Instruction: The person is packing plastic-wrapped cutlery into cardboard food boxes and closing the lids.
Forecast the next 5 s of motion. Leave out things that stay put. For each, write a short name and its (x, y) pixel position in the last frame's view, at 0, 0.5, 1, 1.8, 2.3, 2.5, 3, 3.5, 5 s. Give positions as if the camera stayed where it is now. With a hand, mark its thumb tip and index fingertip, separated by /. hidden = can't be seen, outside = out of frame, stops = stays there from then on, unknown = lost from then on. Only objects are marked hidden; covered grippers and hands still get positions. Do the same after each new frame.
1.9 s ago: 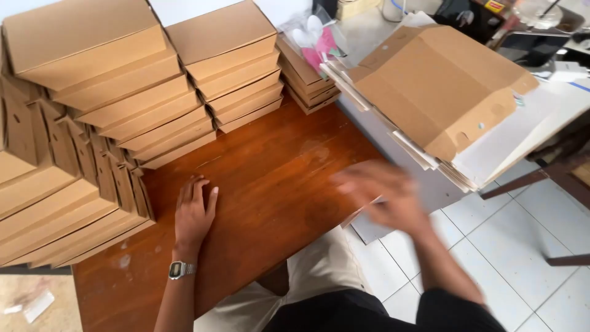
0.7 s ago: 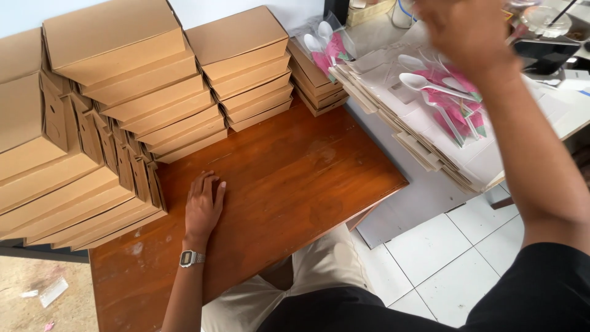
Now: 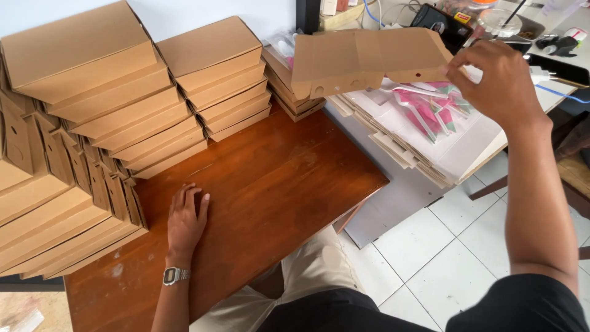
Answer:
flat unfolded cardboard box blank: (371, 60) (367, 58) (259, 102) stops
wrapped spoon with pink napkin: hidden hidden (463, 90) (477, 69) (227, 190) (204, 190) (215, 181) (217, 184) (221, 188)
left hand: (207, 198)/(199, 192) (207, 197)/(200, 191) (208, 198)/(201, 191) (207, 197)/(201, 191) (213, 202)/(213, 182) (209, 190)/(204, 179) (215, 200)/(208, 184) (216, 198)/(210, 192) (224, 199)/(217, 188)
right hand: (444, 71)/(450, 68) (424, 73)/(420, 69) (457, 92)/(458, 85) (527, 64)/(521, 61) (259, 212)/(253, 204) (228, 220)/(218, 211) (232, 182)/(230, 179) (232, 186)/(230, 184) (232, 188)/(232, 186)

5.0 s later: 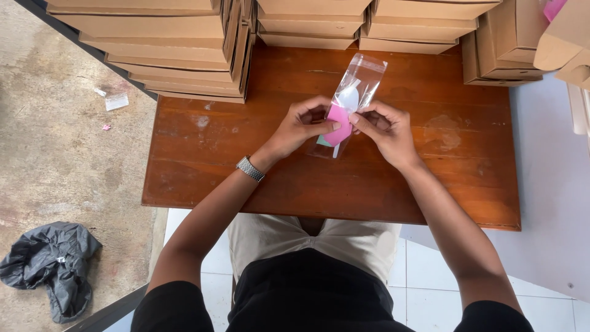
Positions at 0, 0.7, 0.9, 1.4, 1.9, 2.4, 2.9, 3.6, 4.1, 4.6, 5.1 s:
wrapped spoon with pink napkin: (345, 109) (357, 102) (353, 95) (364, 91) (349, 95) (355, 105) (357, 107) (418, 80) (424, 106) (431, 114) (431, 114)
left hand: (342, 125)/(343, 107) (347, 126)/(343, 120) (342, 124)/(338, 118) (346, 124)/(343, 96) (343, 118)/(342, 102) (346, 129)/(343, 115) (343, 131)/(343, 116) (342, 126)/(340, 106) (333, 121)/(334, 117) (336, 128)/(337, 118) (333, 123)/(333, 115)
right hand: (354, 116)/(355, 114) (369, 106)/(364, 109) (376, 101)/(362, 105) (365, 104)/(370, 103) (357, 109)/(362, 97) (358, 114)/(357, 113) (360, 116)/(361, 114) (409, 102)/(421, 75) (408, 105)/(420, 93) outside outside

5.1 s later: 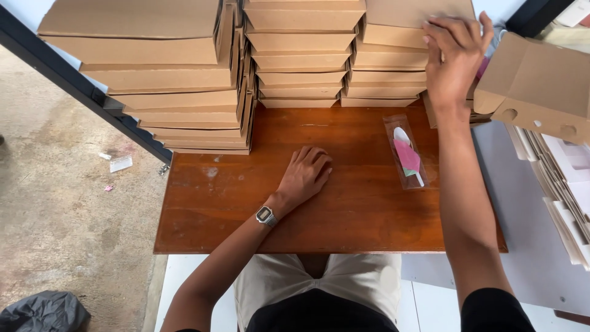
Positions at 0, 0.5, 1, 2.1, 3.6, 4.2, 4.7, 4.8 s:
wrapped spoon with pink napkin: (406, 152) (406, 152) (406, 152) (406, 152) (349, 151) (326, 182) (332, 175) (332, 175)
brown cardboard food box: (417, 18) (393, 71) (332, 148) (341, 169) (335, 167) stops
left hand: (330, 168)/(329, 161) (315, 164)/(305, 127) (320, 161)/(315, 133) (303, 160)/(310, 138) (286, 130)/(292, 126) (282, 134)/(304, 141) (289, 135)/(287, 136) (289, 135)/(286, 135)
right hand: (429, 29)/(422, 26) (398, 117)/(389, 119) (343, 169)/(338, 166) (390, 141)/(363, 130) (353, 166)/(351, 162) (341, 199)/(337, 190) (376, 153)/(391, 152) (376, 154)/(383, 145)

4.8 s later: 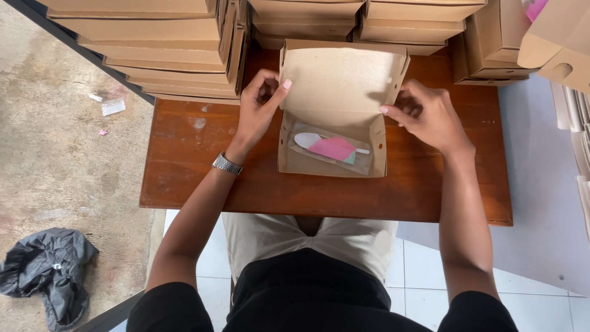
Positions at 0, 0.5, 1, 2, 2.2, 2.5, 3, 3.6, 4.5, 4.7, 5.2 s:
brown cardboard food box: (336, 118) (335, 103) (338, 107) (339, 105) (339, 104) (340, 105) (341, 100) (336, 90) (351, 92) (339, 133) (317, 150)
left hand: (285, 83)/(282, 82) (284, 82)/(283, 65) (296, 93)/(287, 78) (285, 85)/(293, 73) (287, 92)/(303, 84) (310, 113)/(318, 94) (317, 124)/(322, 91) (316, 120)/(296, 69) (327, 132)/(308, 91) (311, 167)/(297, 125) (357, 201)/(362, 166)
right hand: (386, 111)/(396, 101) (386, 95)/(390, 75) (382, 103)/(387, 83) (393, 103)/(380, 91) (393, 105)/(376, 93) (381, 109)/(374, 95) (373, 119)/(379, 74) (370, 123)/(384, 60) (400, 106)/(394, 90) (428, 85)/(407, 105) (403, 90)/(388, 105)

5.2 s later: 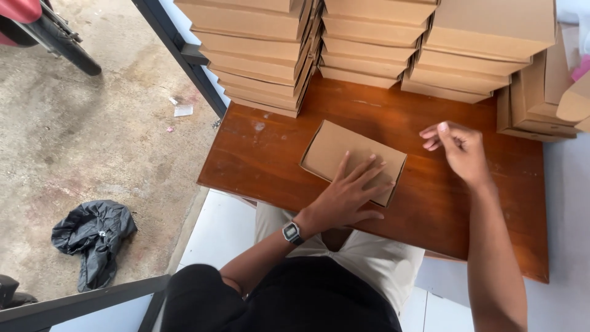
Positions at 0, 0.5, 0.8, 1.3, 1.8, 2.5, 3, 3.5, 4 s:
brown cardboard food box: (354, 161) (265, 159) (251, 142) (253, 135) stops
brown cardboard food box: (491, 26) (491, 26) (491, 26) (491, 26) (491, 26) (501, 41) (400, 150) (395, 152) (369, 165)
left hand: (382, 215)/(391, 184) (301, 193)/(305, 167) (291, 180)/(290, 150) (343, 189)/(343, 175) (396, 169)/(402, 148) (388, 140)/(392, 133) (375, 119)/(383, 114) (382, 145)/(393, 138) (364, 179)/(356, 155)
right hand: (439, 126)/(424, 138) (424, 132)/(415, 143) (422, 132)/(414, 142) (417, 135)/(421, 143) (476, 73)/(489, 55) (471, 83)/(471, 69) (398, 175)/(391, 171) (418, 199)/(435, 163) (390, 228)/(423, 174)

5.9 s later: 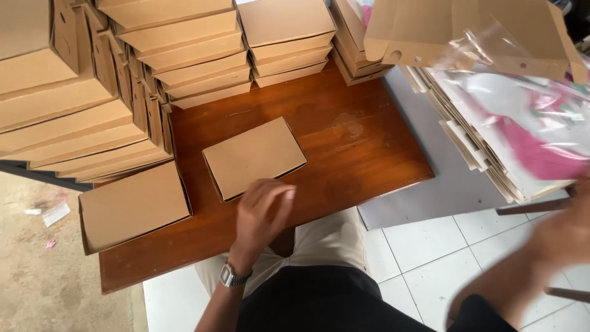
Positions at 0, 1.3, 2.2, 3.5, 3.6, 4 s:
wrapped spoon with pink napkin: (525, 115) (238, 112) (257, 97) (278, 97) (270, 99) (271, 108)
left hand: (294, 195)/(296, 189) (240, 124)/(246, 109) (263, 141)/(255, 130) (272, 149)/(264, 146) (270, 149)/(261, 145) (279, 162)/(269, 134)
right hand: (583, 189)/(585, 172) (262, 138)/(260, 118) (265, 136)/(268, 134) (295, 121)/(292, 125) (291, 122)/(291, 127) (287, 128)/(287, 127)

